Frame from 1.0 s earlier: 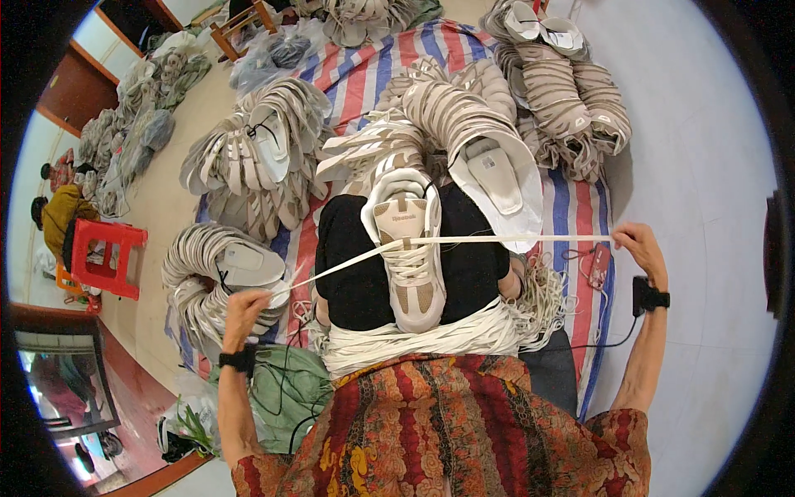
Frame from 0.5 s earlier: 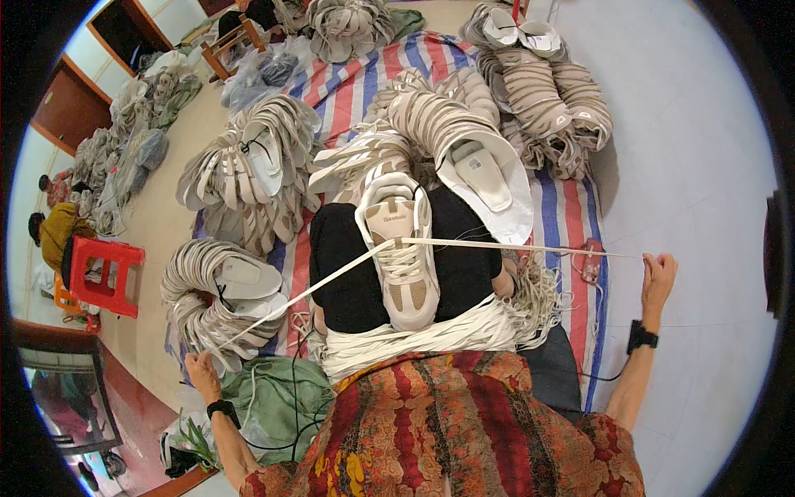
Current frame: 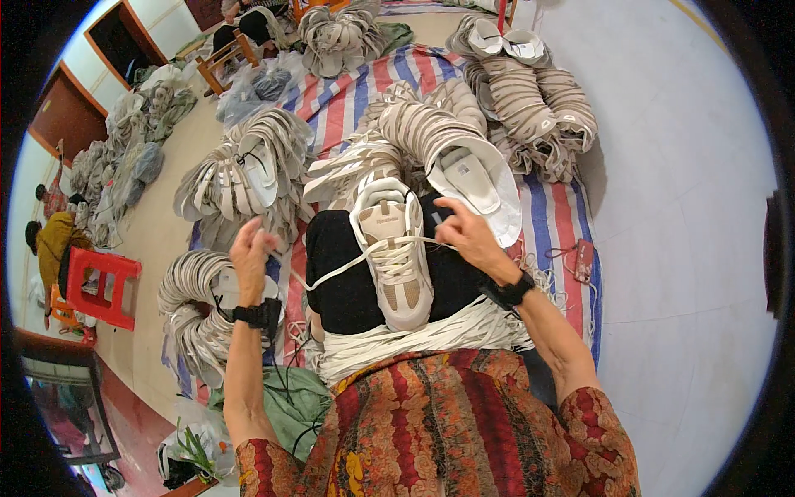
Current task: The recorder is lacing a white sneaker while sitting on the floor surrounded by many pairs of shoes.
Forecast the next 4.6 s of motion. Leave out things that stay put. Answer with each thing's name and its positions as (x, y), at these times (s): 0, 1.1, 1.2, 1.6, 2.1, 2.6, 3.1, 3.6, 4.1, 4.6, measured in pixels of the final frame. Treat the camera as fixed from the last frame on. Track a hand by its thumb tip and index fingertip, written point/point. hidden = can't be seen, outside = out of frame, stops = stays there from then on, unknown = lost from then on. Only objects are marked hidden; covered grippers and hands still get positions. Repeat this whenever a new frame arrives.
left hand: (262, 231)/(262, 221) (345, 228)/(351, 230) (359, 249)/(363, 254) (368, 257)/(372, 265) (370, 246)/(370, 249) (376, 255)/(371, 257) (371, 266)/(365, 263) (370, 267)/(364, 265) (349, 254)/(346, 251) (408, 242)/(407, 233)
right hand: (442, 227)/(438, 210) (409, 217)/(409, 208) (385, 230)/(380, 224) (387, 245)/(384, 241) (383, 248)/(376, 242) (448, 185)/(452, 189) (405, 234)/(397, 227) (409, 226)/(404, 216) (441, 198)/(440, 189) (420, 239)/(413, 215)

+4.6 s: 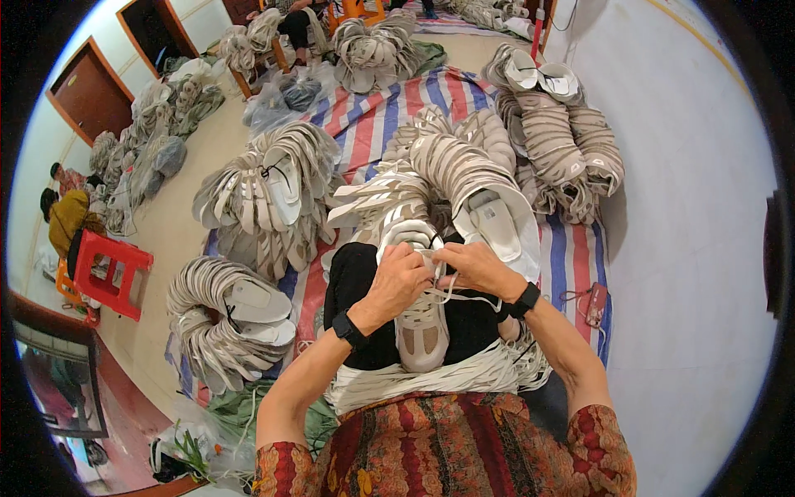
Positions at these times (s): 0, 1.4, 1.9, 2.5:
white shoelace: (429, 293) (411, 285) stops
left hand: (430, 284)/(430, 276) (265, 288)/(264, 282) (241, 342)/(240, 338) (331, 252)/(330, 237)
right hand: (442, 283)/(438, 258) (494, 244)/(492, 245) (638, 239)/(638, 229) (452, 275)/(449, 275)

